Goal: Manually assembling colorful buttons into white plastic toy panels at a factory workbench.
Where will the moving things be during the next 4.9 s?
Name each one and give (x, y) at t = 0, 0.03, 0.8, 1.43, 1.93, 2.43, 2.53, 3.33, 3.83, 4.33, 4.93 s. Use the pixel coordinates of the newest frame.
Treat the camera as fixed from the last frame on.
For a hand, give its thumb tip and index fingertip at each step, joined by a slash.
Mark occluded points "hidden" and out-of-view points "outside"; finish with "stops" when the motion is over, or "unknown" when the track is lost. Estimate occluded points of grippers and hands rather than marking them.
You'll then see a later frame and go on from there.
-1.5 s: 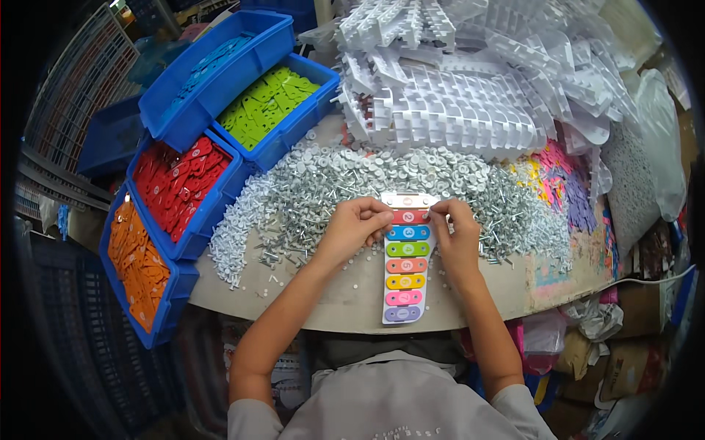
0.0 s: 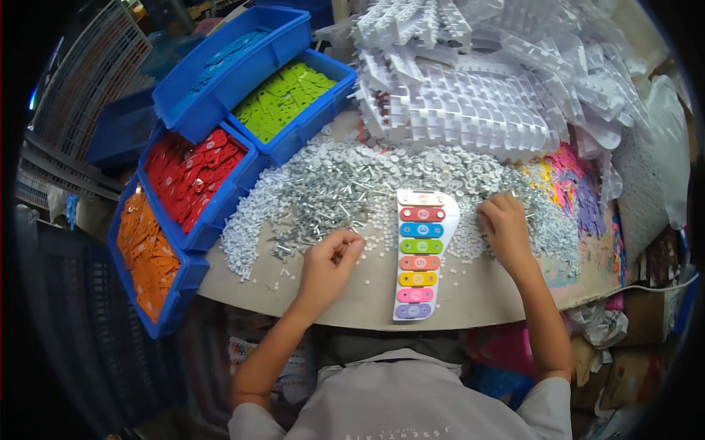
left hand: (358, 244)/(360, 246) (348, 243)/(350, 245) (260, 213)/(260, 208) (265, 207)/(262, 206) (383, 230)/(388, 230) (402, 227)/(401, 227) (403, 229)/(400, 226) (407, 226)/(394, 208) (338, 264)/(338, 262) (278, 212)/(274, 213) (354, 243)/(359, 243)
right hand: (484, 214)/(484, 211) (485, 214)/(485, 211) (471, 238)/(473, 240) (445, 240)/(444, 245) (436, 229)/(445, 231) (436, 228)/(454, 214) (435, 228)/(452, 213) (429, 228)/(446, 210) (533, 255)/(535, 252) (530, 254)/(533, 254) (534, 260)/(536, 260)

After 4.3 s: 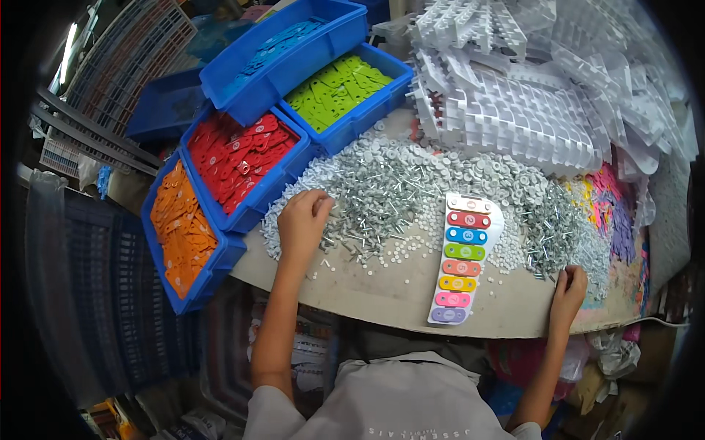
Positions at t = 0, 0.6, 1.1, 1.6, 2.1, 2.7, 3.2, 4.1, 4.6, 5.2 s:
small white plastic pin: hidden hidden hidden hidden hidden hidden hidden (425, 262) (450, 263) (449, 264)
small white plastic pin: hidden hidden hidden hidden hidden hidden hidden (524, 289) (478, 266) (477, 267)
left hand: (328, 201)/(323, 201) (404, 241)/(408, 241) (444, 245)/(446, 246) (452, 249)/(443, 233) (450, 251)/(447, 239) (432, 254)/(426, 234) (314, 214)/(313, 212) (420, 264)/(421, 253) (445, 263)/(445, 266) (460, 266)/(452, 244)
right hand: (566, 272)/(568, 273) (568, 279)/(570, 279) (493, 257)/(490, 258) (483, 252)/(483, 257) (476, 252)/(475, 257) (537, 252)/(533, 257) (565, 274)/(566, 274) (518, 273)/(519, 270) (480, 271)/(484, 268) (476, 267)/(478, 277)

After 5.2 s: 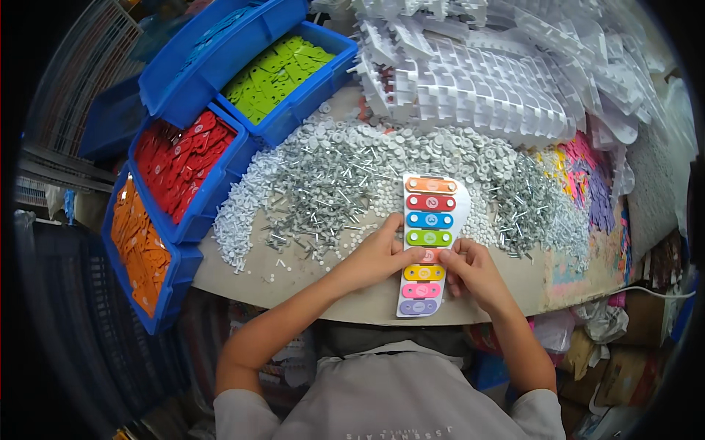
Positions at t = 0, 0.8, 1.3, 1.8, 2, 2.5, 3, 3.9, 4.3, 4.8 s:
small white plastic pin: hidden hidden hidden (362, 269) (401, 275) (412, 270) hidden hidden (411, 273) (411, 273)
left hand: (425, 252)/(414, 227) (300, 194)/(299, 192) (278, 192)/(278, 187) (358, 270)/(360, 258) (392, 281)/(396, 272) (404, 268)/(410, 268) (409, 269)/(402, 250) (413, 273)/(405, 240) (377, 276)/(376, 261) (256, 219)/(256, 214)
right hand: (443, 250)/(447, 260) (544, 235)/(544, 235) (555, 239)/(558, 237) (558, 248)/(559, 249) (501, 264)/(500, 253) (442, 273)/(447, 270) (439, 273)/(451, 270) (431, 270)/(434, 267) (543, 244)/(542, 245) (553, 246)/(555, 247)

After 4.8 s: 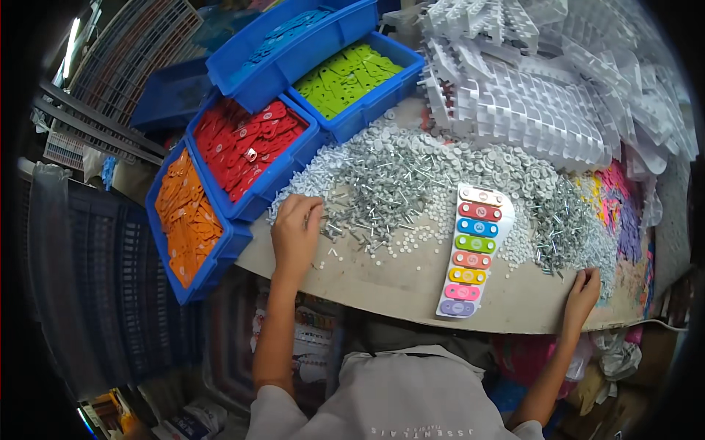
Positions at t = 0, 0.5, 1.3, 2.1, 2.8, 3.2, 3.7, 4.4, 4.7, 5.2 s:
small white plastic pin: hidden hidden (435, 291) hidden hidden (454, 290) stops
small white plastic pin: hidden hidden hidden hidden hidden hidden hidden (431, 304) (444, 307) (446, 307)
left hand: (316, 208)/(316, 203) (328, 184)/(323, 183) (433, 292)/(438, 279) (456, 293)/(453, 265) (439, 293)/(439, 262) (333, 215)/(332, 210) (319, 183)/(318, 180) (426, 304)/(428, 297) (439, 315)/(441, 310) (443, 310)/(444, 309)
right hand: (583, 271)/(584, 273) (543, 276)/(544, 276) (474, 297)/(481, 297) (466, 294)/(465, 298) (535, 272)/(530, 279) (583, 263)/(583, 266) (585, 276)/(583, 277) (469, 316)/(475, 315) (467, 315)/(477, 314) (465, 312)/(472, 307)

